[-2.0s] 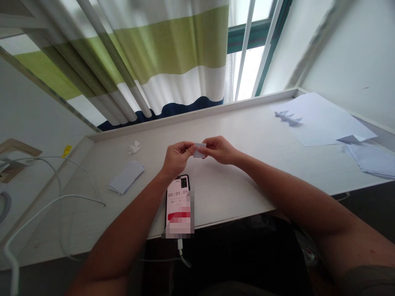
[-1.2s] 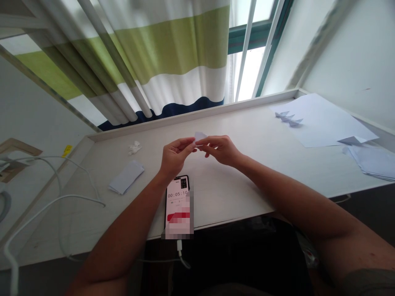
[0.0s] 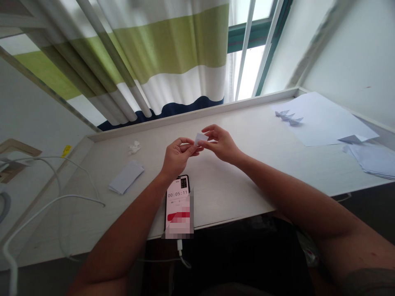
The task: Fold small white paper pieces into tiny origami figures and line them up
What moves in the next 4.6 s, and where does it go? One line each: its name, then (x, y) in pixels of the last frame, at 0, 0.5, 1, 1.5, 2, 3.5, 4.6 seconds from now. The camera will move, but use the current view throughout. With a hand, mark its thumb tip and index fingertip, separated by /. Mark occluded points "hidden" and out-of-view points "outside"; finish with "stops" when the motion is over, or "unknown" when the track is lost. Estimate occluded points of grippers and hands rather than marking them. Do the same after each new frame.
left hand: (201, 144)/(193, 144) (202, 145)/(198, 145) (194, 138)/(200, 145) (202, 146)/(205, 153) (203, 146)/(204, 154) (201, 147)/(200, 153) (199, 146)/(200, 147)
right hand: (195, 144)/(201, 136) (197, 142)/(198, 139) (198, 142)/(199, 140) (198, 143)/(198, 141) (197, 142)/(200, 144) (199, 139)/(203, 145) (196, 144)/(197, 146)

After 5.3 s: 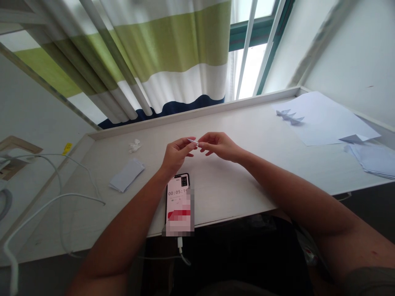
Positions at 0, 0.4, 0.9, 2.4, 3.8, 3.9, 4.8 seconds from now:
small folded white paper piece: (195, 142) (195, 144) (197, 146) (197, 152) (197, 143) (199, 140) (200, 138)
left hand: (197, 142)/(196, 140) (200, 145)/(201, 144) (200, 148)/(201, 147) (203, 150)/(198, 149) (202, 153)/(196, 142) (202, 151)/(196, 145) (195, 144)/(193, 144)
right hand: (195, 145)/(197, 146) (195, 149)/(197, 148) (197, 151)/(195, 149) (195, 149)/(203, 145) (200, 144)/(203, 148) (200, 142)/(203, 145) (201, 141)/(202, 140)

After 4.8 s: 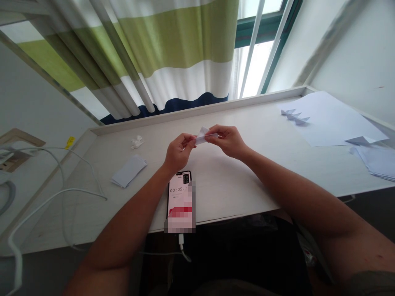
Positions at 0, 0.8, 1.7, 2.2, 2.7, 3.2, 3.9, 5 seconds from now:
small folded white paper piece: (203, 136) (201, 141) (200, 146) (200, 147) (202, 147) (204, 149) (204, 153) (200, 143)
left hand: (198, 141)/(196, 142) (203, 143)/(195, 139) (204, 146)/(200, 148) (205, 149)/(202, 147) (204, 150)/(202, 148) (209, 153)/(206, 155) (209, 158)/(204, 160) (202, 144)/(194, 143)
right hand: (204, 139)/(205, 138) (201, 144)/(208, 137) (200, 145)/(202, 150) (200, 146)/(204, 150) (201, 148)/(206, 151) (201, 154)/(207, 156) (207, 156)/(209, 160) (201, 148)/(199, 150)

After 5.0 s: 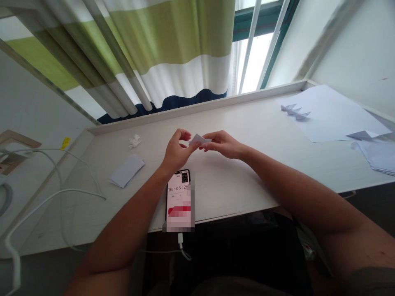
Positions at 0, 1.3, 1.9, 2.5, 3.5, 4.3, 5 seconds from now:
left hand: (201, 142)/(192, 141) (198, 141)/(195, 140) (204, 144)/(201, 141) (201, 140)/(198, 142) stops
right hand: (200, 147)/(197, 149) (204, 143)/(201, 140) (199, 143)/(204, 135) (201, 140)/(201, 138) (201, 138)/(202, 139) stops

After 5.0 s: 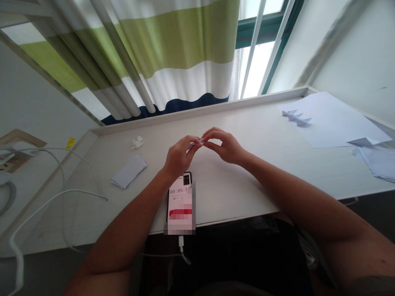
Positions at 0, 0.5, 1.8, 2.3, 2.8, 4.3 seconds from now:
small folded white paper piece: (196, 144) (196, 144) (198, 138) (199, 139) (202, 136) (203, 139)
left hand: (201, 145)/(200, 145) (205, 143)/(198, 140) (204, 142)/(196, 136) (202, 142)/(192, 141) (197, 138)/(195, 138) (201, 142)/(196, 145)

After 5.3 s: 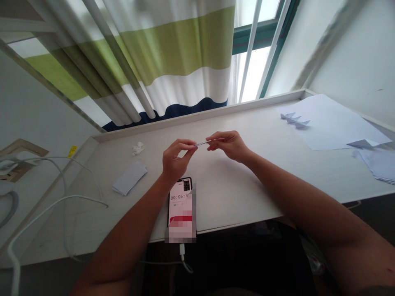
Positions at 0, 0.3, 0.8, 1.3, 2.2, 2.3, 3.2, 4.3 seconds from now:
left hand: (198, 148)/(195, 151) (198, 148)/(197, 149) (201, 147)/(200, 145) (201, 146)/(198, 143) (198, 146)/(196, 145) (197, 144)/(195, 144) (198, 143)/(194, 141) (200, 148)/(193, 142)

